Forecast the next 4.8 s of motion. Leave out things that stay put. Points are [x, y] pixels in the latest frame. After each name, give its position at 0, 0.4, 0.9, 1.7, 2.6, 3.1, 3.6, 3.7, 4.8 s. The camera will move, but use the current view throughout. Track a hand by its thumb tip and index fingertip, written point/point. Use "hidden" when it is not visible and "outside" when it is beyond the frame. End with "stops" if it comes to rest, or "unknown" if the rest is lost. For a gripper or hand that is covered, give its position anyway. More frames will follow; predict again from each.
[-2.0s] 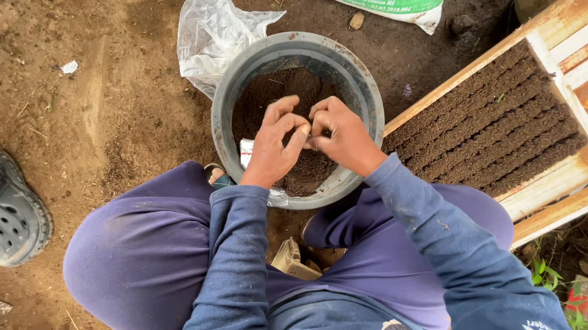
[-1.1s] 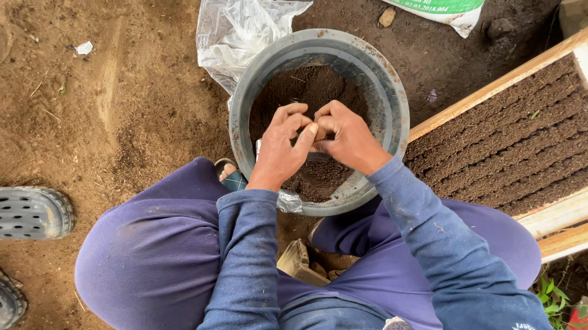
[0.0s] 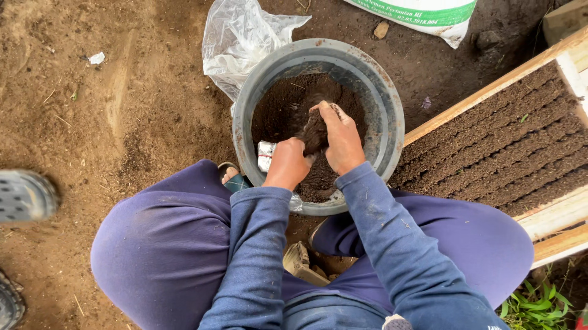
small clear plastic seedling bag: [307, 156] [309, 149] [304, 137] [318, 147] [554, 238] [510, 242] hidden hidden hidden
small clear plastic seedling bag: [295, 203] [295, 203] [295, 203] [295, 203] [279, 194] [284, 167] [349, 151] [355, 153] [296, 156]
left hand: [308, 156]/[306, 149] [310, 156]/[310, 145] [313, 151]/[309, 141] [328, 159]/[325, 138] [274, 196]/[267, 194] [283, 169]/[278, 156] [339, 152]/[335, 138] [343, 153]/[341, 136] [282, 144]/[294, 147]
right hand: [322, 104]/[310, 110] [321, 140]/[307, 136] [327, 143]/[317, 117] [319, 110]/[318, 128] [555, 242]/[551, 233] [515, 245]/[510, 236] [465, 140]/[466, 140] [399, 144]/[402, 128] [290, 158]/[299, 148]

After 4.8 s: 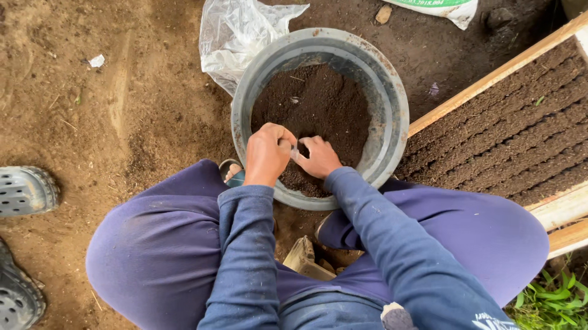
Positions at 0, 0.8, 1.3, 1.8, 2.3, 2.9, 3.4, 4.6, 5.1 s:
small clear plastic seedling bag: [294, 151] [307, 148] [318, 140] [306, 138] [315, 139] [434, 133] [554, 211] hidden hidden
folded bundle of plastic bags with red band: [265, 146] [265, 146] [265, 146] [265, 146] [265, 146] [262, 145] [259, 144] [271, 107] [235, 119]
left hand: [281, 139]/[293, 142] [312, 148]/[305, 138] [317, 152]/[320, 134] [320, 148]/[316, 133] [325, 152]/[322, 135] [309, 150]/[303, 128] [263, 151]/[244, 132] [277, 115]/[263, 108] [246, 126]/[227, 121]
right hand: [291, 153]/[301, 142] [317, 114]/[308, 118] [335, 146]/[322, 141] [320, 148]/[317, 143] [312, 98]/[313, 122] [420, 143]/[419, 126] [550, 217]/[545, 208] [295, 182]/[283, 175] [279, 167]/[286, 170]

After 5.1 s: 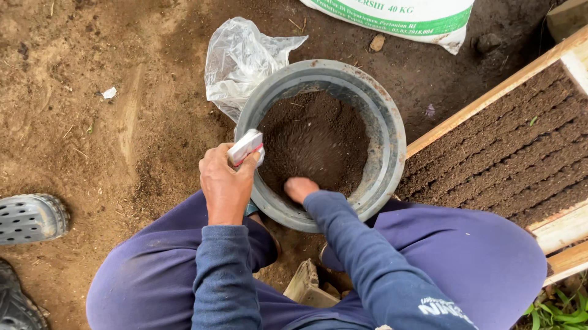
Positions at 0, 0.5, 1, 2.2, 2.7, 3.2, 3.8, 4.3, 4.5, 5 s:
folded bundle of plastic bags with red band: [246, 148] [268, 143] [290, 142] [324, 162] [330, 153] [297, 155] stops
thin stack of flat whitish plastic bags: hidden hidden hidden hidden hidden [340, 179] [324, 167] [342, 210] stops
left hand: [256, 155]/[239, 150] [276, 150]/[262, 147] [297, 147]/[282, 138] [335, 165]/[329, 155] [321, 142]/[314, 140] [319, 146]/[329, 144] [293, 141]/[297, 151] [327, 174]/[325, 176] [326, 165]/[326, 166] [326, 158]/[328, 150]
right hand: [286, 189]/[293, 191] [266, 157]/[268, 146] [329, 168]/[318, 164] [336, 149]/[340, 152] [343, 146]/[348, 147] [326, 154]/[326, 163] [338, 199]/[342, 200] [338, 167]/[341, 170] [334, 173]/[335, 162] [332, 170]/[338, 165]

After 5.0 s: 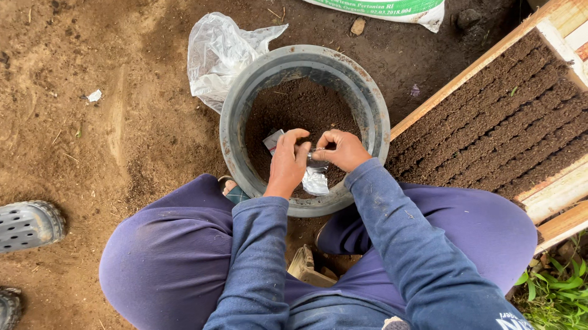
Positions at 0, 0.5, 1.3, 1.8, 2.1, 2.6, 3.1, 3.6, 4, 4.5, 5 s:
small clear plastic seedling bag: [316, 156] [310, 157] [314, 153] [320, 148] [312, 143] [311, 150] [308, 147] [310, 143] [316, 148] [332, 152] [568, 203]
left hand: [303, 142]/[305, 134] [296, 155]/[301, 154] [319, 155]/[314, 142] [311, 145]/[314, 129] [321, 157]/[320, 152] [315, 150]/[316, 139] [316, 151]/[311, 139] [323, 154]/[309, 138] [330, 155]/[317, 139] [336, 163]/[327, 148] [300, 185]/[290, 185]
right hand: [312, 154]/[318, 150] [321, 143]/[329, 122] [326, 115]/[318, 121] [339, 153]/[328, 147] [333, 144]/[322, 122] [308, 137]/[314, 138] [310, 135]/[311, 139] [318, 159]/[323, 150] [317, 99]/[317, 121] [337, 158]/[335, 147] [564, 205]/[569, 194]

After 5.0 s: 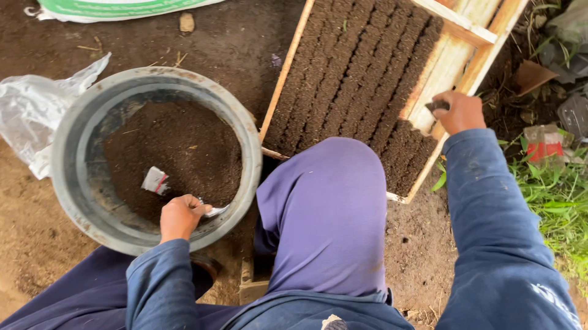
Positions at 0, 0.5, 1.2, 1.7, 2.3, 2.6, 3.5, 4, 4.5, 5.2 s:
small clear plastic seedling bag: [437, 106] [407, 129] hidden hidden hidden hidden hidden hidden hidden hidden
small clear plastic seedling bag: hidden [195, 203] [186, 158] [168, 167] [181, 178] [173, 190] [182, 173] [164, 177] [169, 175] [303, 97]
left hand: [209, 208]/[199, 213] [194, 206]/[192, 211] [184, 175]/[173, 159] [147, 159]/[158, 162] [167, 179]/[172, 177] [154, 185]/[165, 179] [166, 170]/[169, 160] [178, 182]/[161, 170] [185, 178]/[164, 159] [202, 205]/[186, 209]
right hand: [435, 110]/[435, 98] [409, 130]/[404, 117] [199, 156]/[194, 122] [157, 157]/[160, 151] [172, 165]/[172, 160] [189, 179]/[197, 163] [207, 170]/[193, 171] [208, 192]/[209, 170] [117, 134]/[133, 157] [306, 105]/[299, 92]

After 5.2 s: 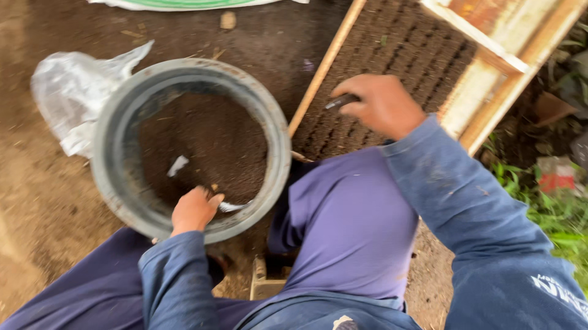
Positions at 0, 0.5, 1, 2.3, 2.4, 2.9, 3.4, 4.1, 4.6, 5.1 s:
small clear plastic seedling bag: [341, 101] [446, 138] [431, 145] hidden hidden hidden hidden hidden hidden hidden
small clear plastic seedling bag: hidden hidden [209, 199] [208, 153] [208, 155] [194, 167] [191, 180] [203, 169] [196, 169] [198, 171]
left hand: [223, 198]/[206, 201] [216, 206]/[210, 209] [213, 203]/[207, 206] [197, 154]/[199, 159] [193, 151]/[200, 159] [198, 164]/[203, 167] [174, 179]/[185, 173] [203, 172]/[196, 162] [208, 177]/[204, 164] [212, 178]/[197, 161]
right hand: [342, 109]/[338, 96] [449, 137]/[445, 130] [436, 145]/[433, 141] [202, 147]/[206, 139] [198, 149]/[201, 141] [199, 183]/[202, 179] [205, 180]/[211, 168] [176, 150]/[176, 151] [210, 162]/[189, 154] [190, 120]/[193, 136]

